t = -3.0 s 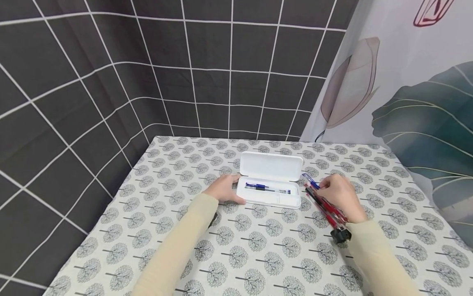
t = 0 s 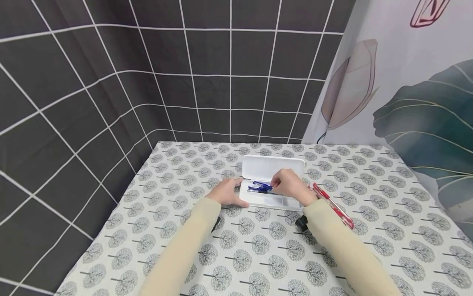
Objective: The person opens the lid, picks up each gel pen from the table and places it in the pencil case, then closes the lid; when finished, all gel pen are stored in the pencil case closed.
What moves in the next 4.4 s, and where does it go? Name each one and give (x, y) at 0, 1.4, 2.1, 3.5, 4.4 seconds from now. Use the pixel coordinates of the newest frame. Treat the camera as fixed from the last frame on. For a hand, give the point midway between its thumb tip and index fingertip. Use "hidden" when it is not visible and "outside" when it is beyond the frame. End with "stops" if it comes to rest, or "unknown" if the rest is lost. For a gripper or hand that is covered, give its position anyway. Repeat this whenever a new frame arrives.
right hand: (277, 190) (273, 184) (276, 183) (300, 185) (315, 188)

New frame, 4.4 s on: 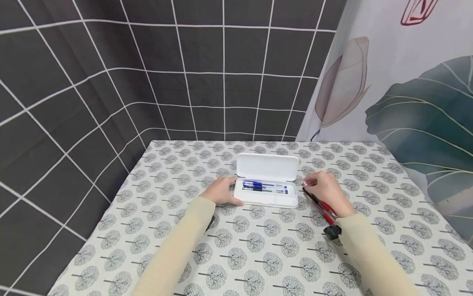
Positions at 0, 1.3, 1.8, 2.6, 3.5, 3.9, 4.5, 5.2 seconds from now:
red gel pen: (326, 199) (326, 199) (326, 198) (321, 192) (315, 191) (310, 189) (300, 187) (291, 188)
right hand: (309, 185) (328, 197) (329, 196) (321, 193) (317, 192) (311, 190) (300, 189) (293, 190)

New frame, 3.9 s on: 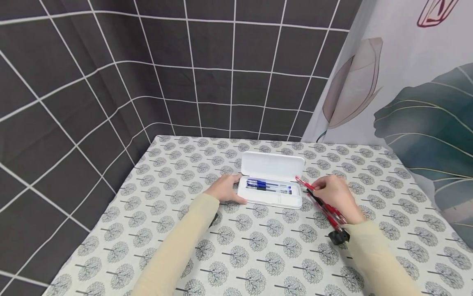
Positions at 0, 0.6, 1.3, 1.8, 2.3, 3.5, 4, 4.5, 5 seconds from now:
red gel pen: (316, 190) (305, 188) (296, 188) (290, 188) (282, 188) (270, 190) stops
right hand: (316, 191) (305, 190) (298, 190) (292, 190) (284, 190) (273, 189) (275, 188) (278, 191) (283, 191)

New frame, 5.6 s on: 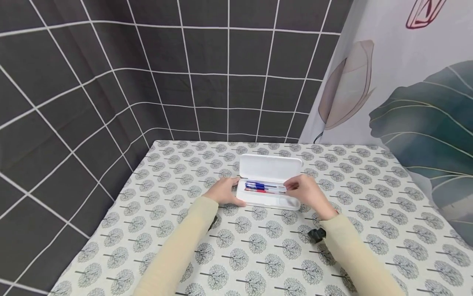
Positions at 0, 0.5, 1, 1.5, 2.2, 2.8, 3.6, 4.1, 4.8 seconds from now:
red gel pen: (331, 209) (331, 209) (331, 209) (331, 209) (331, 209) (331, 209) (331, 208) (329, 205) (317, 191)
right hand: (289, 190) (297, 189) (302, 191) (308, 191) (319, 195) (327, 201) (328, 203) (326, 202) (315, 190)

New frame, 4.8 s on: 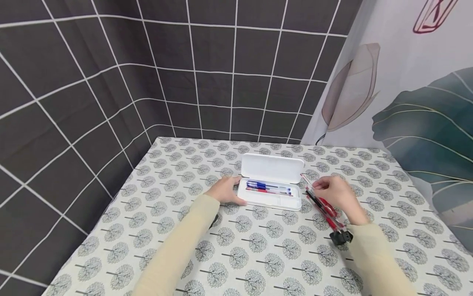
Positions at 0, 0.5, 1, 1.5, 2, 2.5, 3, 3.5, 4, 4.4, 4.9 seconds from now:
red gel pen: (319, 192) (307, 189) (292, 187) (285, 185) (278, 187) (272, 189) stops
right hand: (317, 191) (307, 188) (291, 187) (283, 186) (276, 186) (271, 189) (272, 189) (274, 187) (282, 184) (290, 184) (306, 187)

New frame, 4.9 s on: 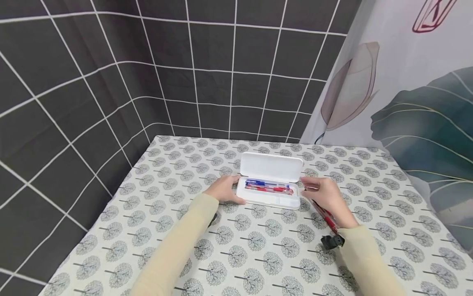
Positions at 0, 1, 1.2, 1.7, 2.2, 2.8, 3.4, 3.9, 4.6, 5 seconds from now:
red gel pen: (325, 210) (325, 210) (325, 210) (326, 208) (322, 200) (311, 190) (296, 188) (288, 185) (273, 188) (270, 188)
right hand: (305, 186) (324, 203) (324, 204) (325, 206) (324, 199) (313, 189) (297, 187) (289, 185) (278, 188) (274, 188)

